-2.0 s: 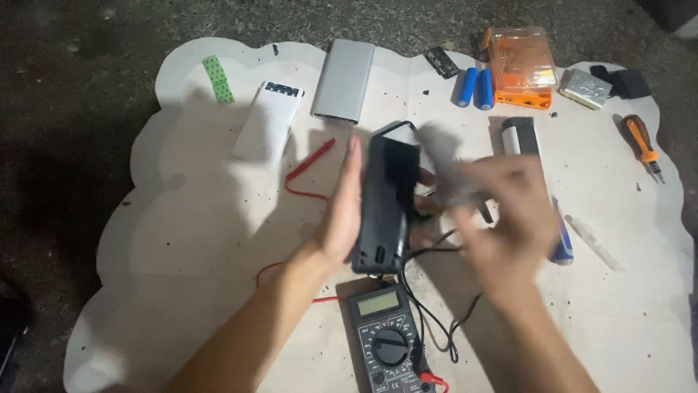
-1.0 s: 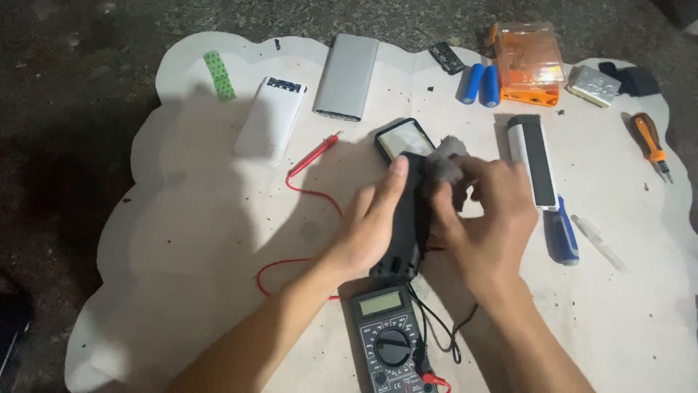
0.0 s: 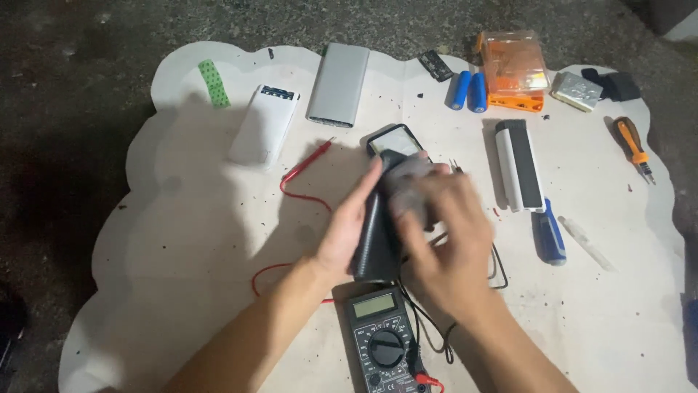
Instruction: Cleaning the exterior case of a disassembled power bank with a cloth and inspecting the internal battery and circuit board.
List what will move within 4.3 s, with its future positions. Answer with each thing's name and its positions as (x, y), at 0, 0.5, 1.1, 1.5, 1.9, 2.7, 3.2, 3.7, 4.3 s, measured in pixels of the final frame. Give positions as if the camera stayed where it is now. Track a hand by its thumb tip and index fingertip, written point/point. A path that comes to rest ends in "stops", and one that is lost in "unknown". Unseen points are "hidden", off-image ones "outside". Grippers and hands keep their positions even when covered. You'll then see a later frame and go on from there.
black power bank cover: (381, 221) (396, 222) (332, 168) (349, 166) (322, 169) stops
grey cloth: (409, 186) (445, 174) (509, 174) (467, 186) (471, 187) (480, 172) (539, 147) (486, 159) (407, 188)
black power bank case with circuit board: (401, 151) (401, 151) (401, 151) (401, 151) (422, 174) (446, 216) (463, 181) (401, 146) (401, 146)
silver pouch battery: (397, 145) (397, 145) (397, 145) (397, 145) (411, 171) (425, 204) (348, 198) (323, 203) (344, 210)
left hand: (397, 138)/(432, 156) (389, 172)/(421, 187) (321, 129)/(315, 124) (352, 153)/(317, 112) (398, 182)/(381, 130) (451, 247)/(433, 145) (365, 143)/(376, 132) (324, 130)/(365, 135) (341, 142)/(384, 152)
right hand: (397, 207)/(407, 182) (433, 179)/(447, 169) (515, 170)/(513, 160) (420, 199)/(459, 155) (425, 219)/(453, 158) (453, 196)/(461, 149) (530, 128)/(522, 118) (459, 149)/(481, 152) (390, 204)/(405, 190)

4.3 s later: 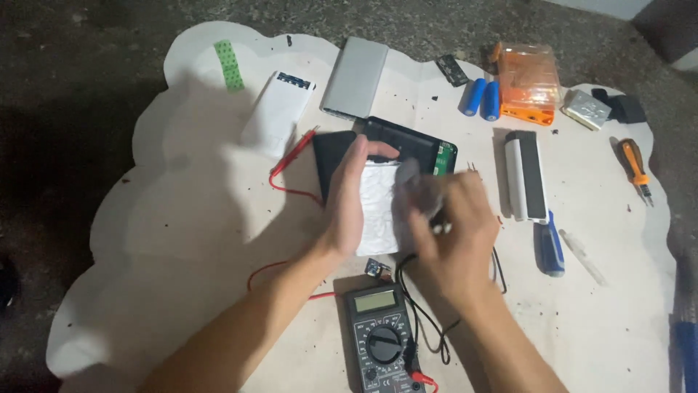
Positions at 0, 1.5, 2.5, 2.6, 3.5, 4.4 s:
grey cloth: (421, 192) (437, 201) (469, 201) (471, 197) (468, 196) (476, 198)
silver pouch battery: (378, 209) (412, 209) (406, 202) (407, 205) (403, 198) (407, 197)
left hand: (361, 140)/(399, 154) (374, 165)/(414, 181) (364, 137)/(423, 149) (363, 136)/(427, 154) (371, 138)/(416, 134) (381, 144)/(420, 136)
right hand: (404, 207)/(418, 194) (411, 201)/(434, 190) (463, 184)/(463, 196) (463, 184)/(465, 192) (464, 182)/(462, 187) (467, 178)/(468, 188)

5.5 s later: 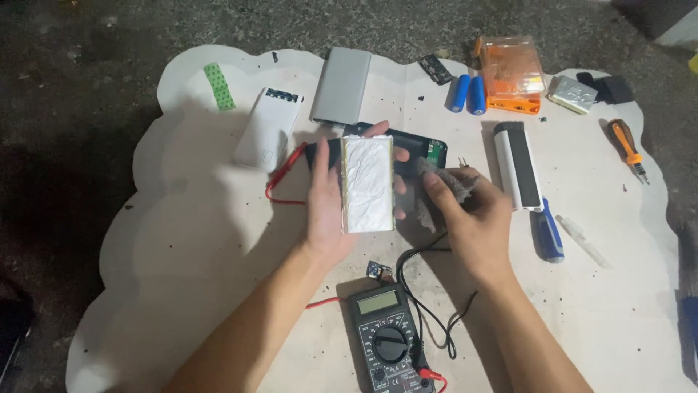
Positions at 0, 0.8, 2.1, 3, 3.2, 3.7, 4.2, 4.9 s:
grey cloth: (442, 190) (405, 226) (402, 232) (396, 238) (394, 241) (418, 220) (428, 185) (416, 194)
silver pouch battery: (368, 183) (363, 184) (364, 187) (346, 178) (346, 176) (363, 192) (388, 198) (381, 197)
left hand: (320, 136)/(385, 126) (341, 141)/(332, 123) (356, 151)/(339, 118) (327, 146)/(343, 127) (318, 154)/(347, 133) (330, 147)/(381, 134) (376, 145)/(382, 146) (424, 178)/(393, 154)
right hand: (424, 175)/(432, 186) (368, 217)/(371, 197) (377, 205)/(374, 216) (355, 226)/(364, 213) (359, 223)/(360, 213) (391, 186)/(383, 188) (421, 182)/(434, 162) (415, 178)/(418, 166)

